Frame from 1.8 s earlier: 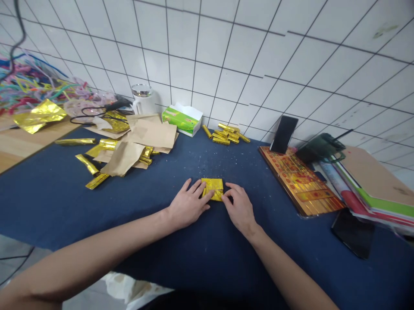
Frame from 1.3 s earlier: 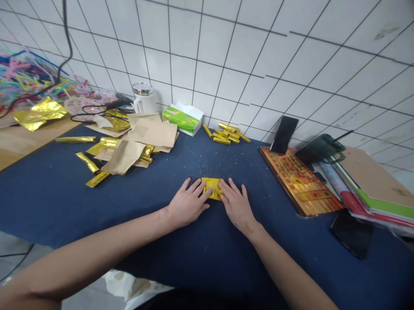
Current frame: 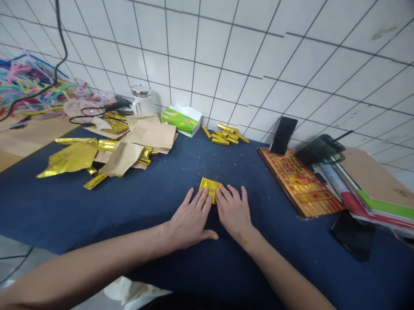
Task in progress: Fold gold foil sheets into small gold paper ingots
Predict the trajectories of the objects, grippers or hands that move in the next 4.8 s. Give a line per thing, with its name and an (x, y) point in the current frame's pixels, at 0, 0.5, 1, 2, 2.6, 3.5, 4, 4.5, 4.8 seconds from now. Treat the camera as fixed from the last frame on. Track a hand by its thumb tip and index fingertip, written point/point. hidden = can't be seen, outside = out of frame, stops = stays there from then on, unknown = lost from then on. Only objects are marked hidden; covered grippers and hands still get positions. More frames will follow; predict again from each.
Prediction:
left hand: (218, 237)/(213, 197) (220, 235)/(216, 192) (219, 232)/(213, 192) (216, 230)/(211, 192) (201, 224)/(201, 189) (207, 232)/(208, 191) stops
right hand: (219, 200)/(215, 190) (218, 200)/(213, 189) (222, 199)/(216, 188) (217, 201)/(214, 189) (205, 222)/(207, 194) unknown

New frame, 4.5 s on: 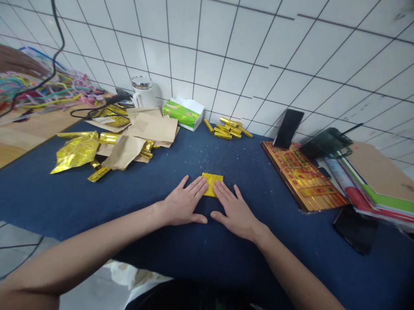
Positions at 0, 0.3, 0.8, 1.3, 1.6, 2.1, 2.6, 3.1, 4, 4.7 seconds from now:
left hand: (208, 223)/(210, 186) (208, 222)/(209, 186) (208, 223)/(212, 188) (208, 223)/(210, 185) (207, 220)/(210, 186) (210, 227)/(213, 200) (212, 237)/(217, 197) (212, 240)/(218, 198) (223, 248)/(223, 202) (223, 255)/(222, 201)
right hand: (213, 210)/(215, 184) (223, 190)/(220, 174) (226, 191)/(220, 176) (205, 213)/(210, 188) (205, 213)/(210, 188) (221, 193)/(213, 189) (222, 197)/(217, 181) (217, 211)/(218, 187) (210, 209)/(205, 185) (211, 190)/(203, 179)

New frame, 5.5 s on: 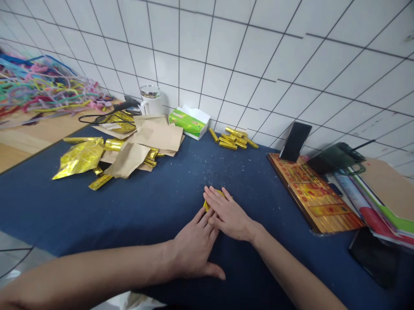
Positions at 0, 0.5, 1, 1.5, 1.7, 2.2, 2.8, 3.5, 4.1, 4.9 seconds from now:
left hand: (229, 281)/(228, 218) (229, 282)/(227, 218) (227, 283)/(226, 218) (228, 284)/(225, 219) (219, 283)/(222, 225) (211, 258)/(222, 208) (215, 269)/(226, 217) (219, 269)/(224, 217) (221, 266)/(223, 219) (230, 275)/(232, 219)
right hand: (207, 221)/(202, 194) (212, 223)/(205, 201) (227, 202)/(215, 184) (217, 219)/(214, 193) (215, 225)/(214, 193) (214, 232)/(213, 194) (223, 220)/(222, 188) (210, 218)/(207, 189) (210, 204)/(205, 179) unknown

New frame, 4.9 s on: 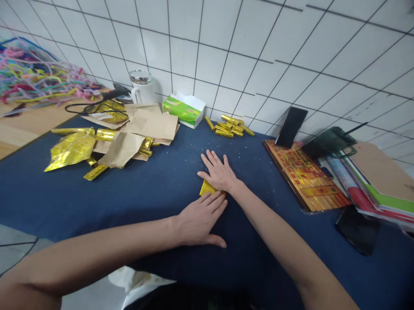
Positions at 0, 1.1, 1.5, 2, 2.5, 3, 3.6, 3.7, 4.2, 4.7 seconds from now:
left hand: (227, 251)/(228, 203) (225, 268)/(228, 209) (213, 244)/(212, 195) (217, 246)/(217, 198) (217, 252)/(219, 201) (218, 253)/(219, 201) (228, 260)/(228, 204) (227, 261)/(228, 205) (223, 260)/(223, 204) unknown

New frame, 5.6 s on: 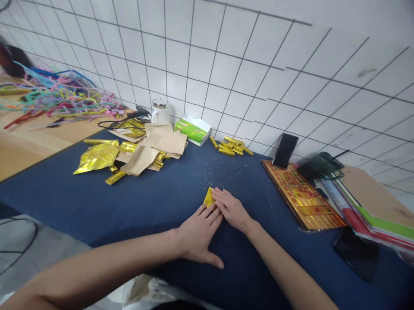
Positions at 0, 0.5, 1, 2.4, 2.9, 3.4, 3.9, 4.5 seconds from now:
left hand: (225, 268)/(228, 213) (205, 242)/(212, 207) (206, 218)/(212, 209) (209, 215)/(210, 213) (211, 218)/(211, 216) (209, 216)/(209, 215) (208, 217)/(207, 218) (208, 212)/(212, 216)
right hand: (217, 202)/(209, 196) (217, 204)/(208, 195) (222, 209)/(217, 210) (228, 214)/(219, 204) (225, 217)/(221, 218) (224, 218)/(220, 222) (222, 220)/(218, 222) (222, 215)/(219, 217)

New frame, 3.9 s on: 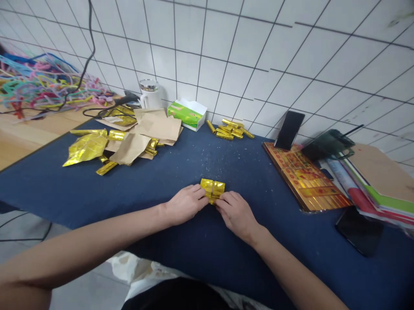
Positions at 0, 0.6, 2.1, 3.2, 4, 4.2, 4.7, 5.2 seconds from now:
left hand: (204, 203)/(204, 204) (204, 198)/(209, 202) (206, 209)/(212, 203) (208, 196)/(213, 197) (207, 191)/(213, 193) (206, 187)/(210, 191) (208, 182)/(209, 184) (209, 185)/(207, 186)
right hand: (218, 205)/(215, 207) (219, 200)/(216, 203) (220, 197)/(219, 201) (220, 195)/(215, 198) (220, 189)/(214, 192) (219, 187)/(215, 190) (220, 183)/(215, 186) (220, 183)/(215, 185)

